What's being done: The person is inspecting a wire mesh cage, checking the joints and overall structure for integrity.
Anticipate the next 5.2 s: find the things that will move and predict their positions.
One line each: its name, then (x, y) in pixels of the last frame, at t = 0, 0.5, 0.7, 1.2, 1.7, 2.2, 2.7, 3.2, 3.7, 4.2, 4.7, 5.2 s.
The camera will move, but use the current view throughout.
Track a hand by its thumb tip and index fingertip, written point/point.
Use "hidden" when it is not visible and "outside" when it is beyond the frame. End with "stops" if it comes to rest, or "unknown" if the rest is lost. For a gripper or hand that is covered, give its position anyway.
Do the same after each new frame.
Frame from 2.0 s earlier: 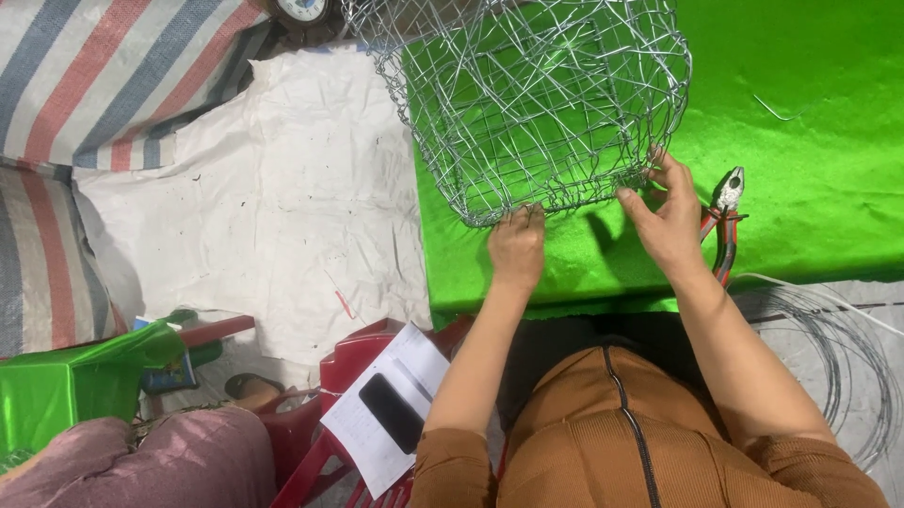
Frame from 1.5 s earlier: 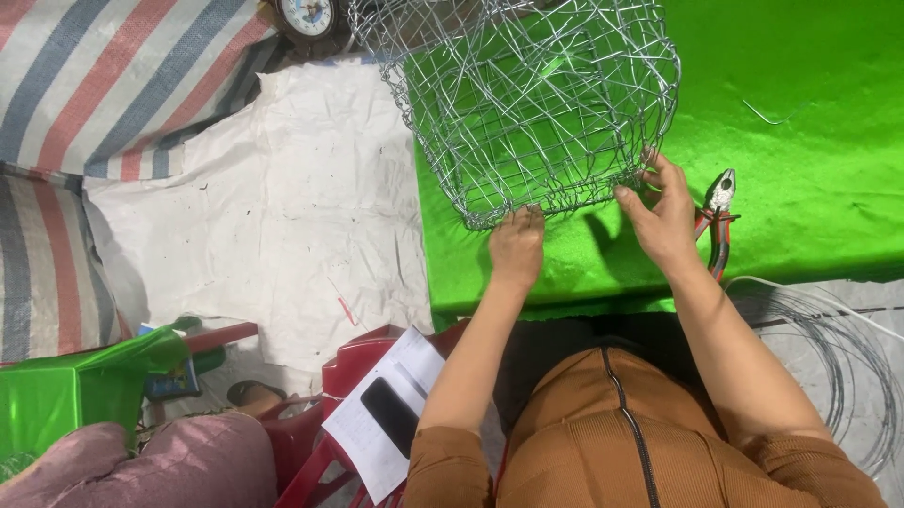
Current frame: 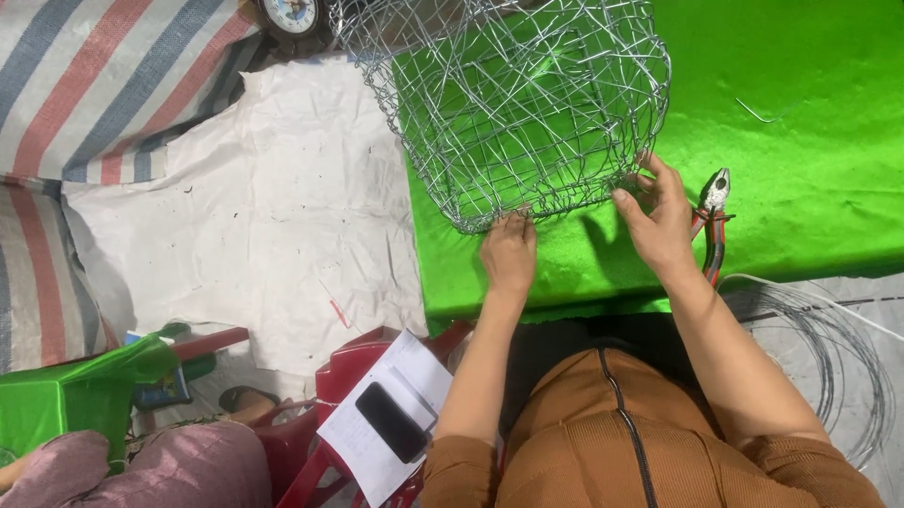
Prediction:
left hand: (532, 223)/(527, 223) (537, 225)/(527, 218) (538, 225)/(530, 218) (535, 218)/(540, 229) (535, 225)/(540, 219) (553, 230)/(521, 196) (554, 219)/(521, 192) (553, 220)/(518, 186) (547, 223)/(514, 185) (548, 226)/(510, 182) (550, 221)/(502, 183) (552, 220)/(505, 179)

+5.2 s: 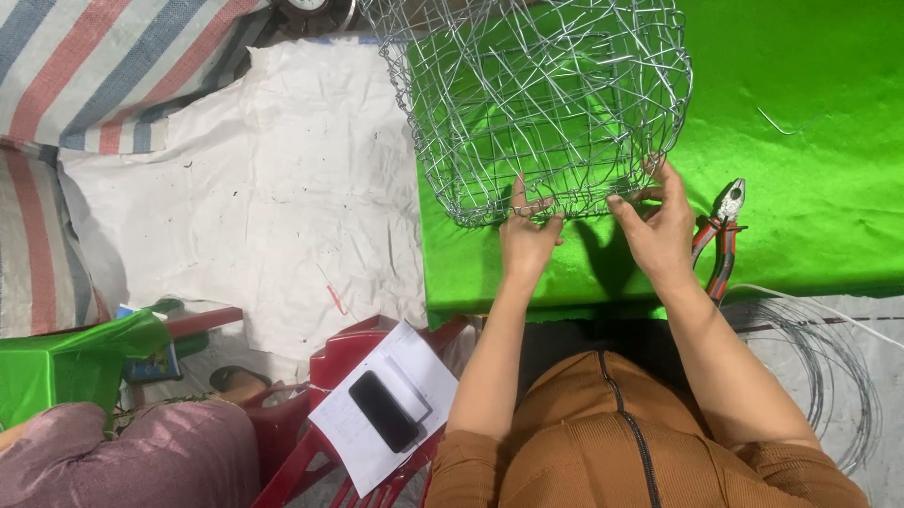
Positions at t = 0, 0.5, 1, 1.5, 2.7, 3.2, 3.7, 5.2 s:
left hand: (560, 218)/(515, 173) (558, 219)/(517, 175) (558, 219)/(523, 177) (557, 223)/(522, 172) (537, 267)/(532, 235) (544, 228)/(523, 217) (547, 195)/(495, 174) (545, 201)/(514, 173)
right hand: (610, 200)/(656, 157) (613, 199)/(656, 155) (614, 201)/(655, 162) (613, 202)/(651, 162) (626, 213)/(680, 158) (607, 197)/(632, 169) (596, 180)/(613, 154) (587, 174)/(617, 155)

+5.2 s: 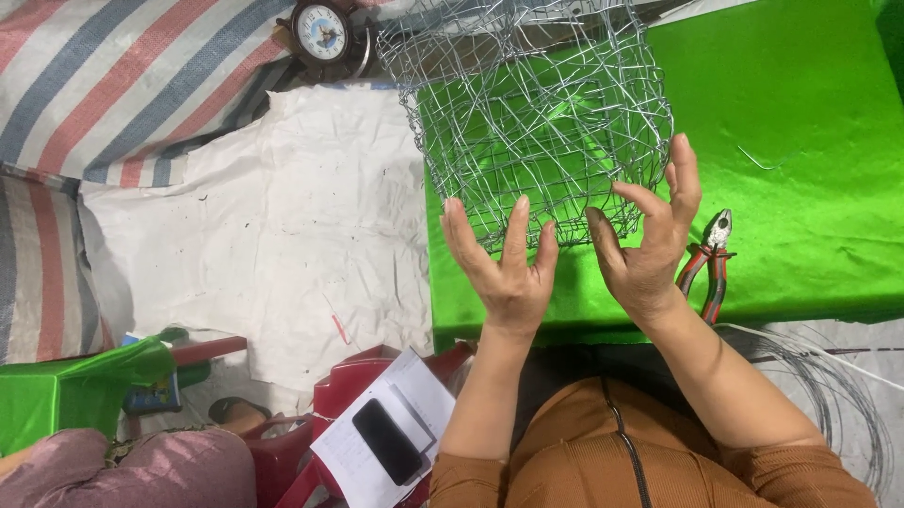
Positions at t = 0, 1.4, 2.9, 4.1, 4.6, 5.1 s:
left hand: (552, 227)/(524, 201) (516, 235)/(488, 229) (528, 235)/(437, 215) stops
right hand: (589, 203)/(616, 187) (528, 226)/(525, 204) (678, 178)/(686, 133) (648, 168)/(675, 131) (630, 185)/(676, 137) (639, 180)/(669, 143)

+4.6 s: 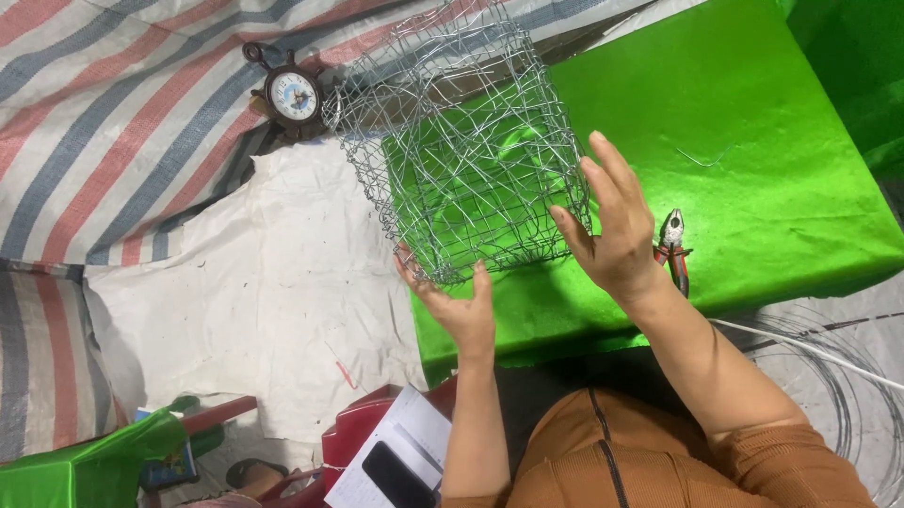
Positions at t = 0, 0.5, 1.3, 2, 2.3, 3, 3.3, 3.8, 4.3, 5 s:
left hand: (479, 265)/(401, 260) (478, 266)/(400, 257) (479, 266)/(400, 257) (479, 270)/(403, 260) (480, 270)/(402, 259) (482, 269)/(398, 260) (486, 269)/(384, 282) (505, 256)/(397, 278) (506, 252)/(397, 278) (508, 266)/(397, 285)
right hand: (554, 206)/(580, 160) (562, 201)/(576, 166) (559, 202)/(570, 171) (565, 226)/(596, 182) (568, 225)/(595, 184) (567, 229)/(596, 185) (569, 241)/(604, 192) (526, 244)/(536, 216) (523, 238)/(530, 220) (584, 219)/(602, 184)

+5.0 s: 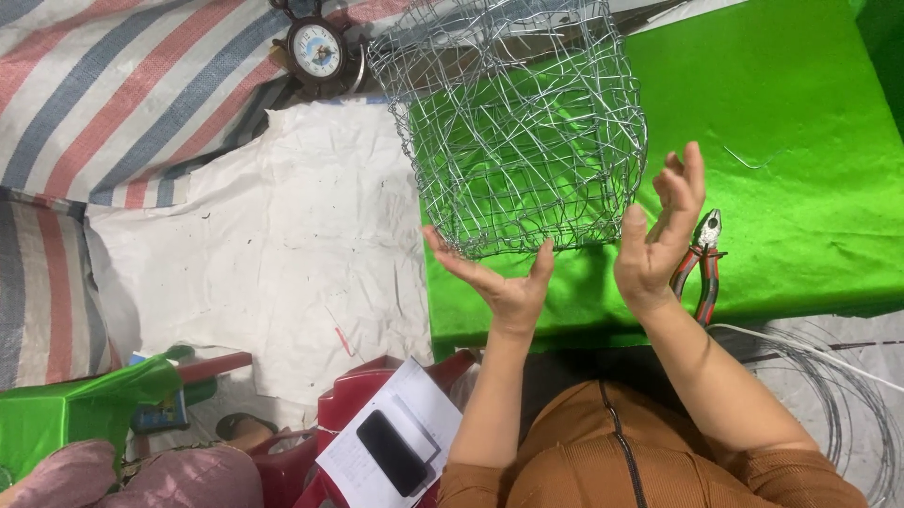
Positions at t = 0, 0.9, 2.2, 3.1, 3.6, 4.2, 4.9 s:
wire mesh cage: (514, 120) (516, 130) (529, 134) (527, 108) (522, 80) (522, 80) (523, 87)
left hand: (546, 244)/(429, 251) (414, 245)/(404, 223) (437, 268)/(418, 228) (398, 234)/(392, 190) (488, 51)/outside outside outside
right hand: (633, 203)/(659, 168) (672, 176)/(633, 133) (701, 185)/(665, 140) (691, 171)/(653, 137) (692, 168)/(674, 117) (683, 168)/(669, 115) (717, 129)/(691, 70)

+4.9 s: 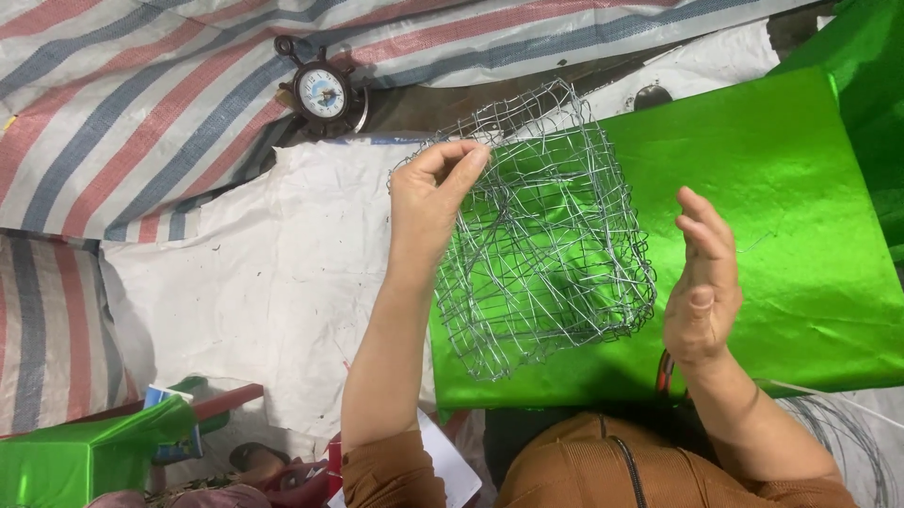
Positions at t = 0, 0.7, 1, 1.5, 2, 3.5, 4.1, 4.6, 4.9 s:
wire mesh cage: (527, 230) (523, 232) (525, 228) (524, 228) (523, 223) (519, 227) (513, 238) (504, 246) (522, 212)
left hand: (488, 154)/(489, 148) (492, 183)/(479, 144) (466, 228)/(454, 190) (438, 261)/(429, 234) (445, 266)/(437, 243) (427, 233)/(402, 207) (425, 243)/(387, 216) (404, 262)/(362, 223) (420, 225)/(367, 194)
right hand: (702, 292)/(679, 221) (541, 188)/(537, 175) (549, 198)/(539, 181) (540, 193)/(534, 196) (547, 192)/(542, 197) (624, 174)/(620, 144) (597, 214)/(610, 161) (584, 240)/(610, 156) (609, 196)/(633, 124)

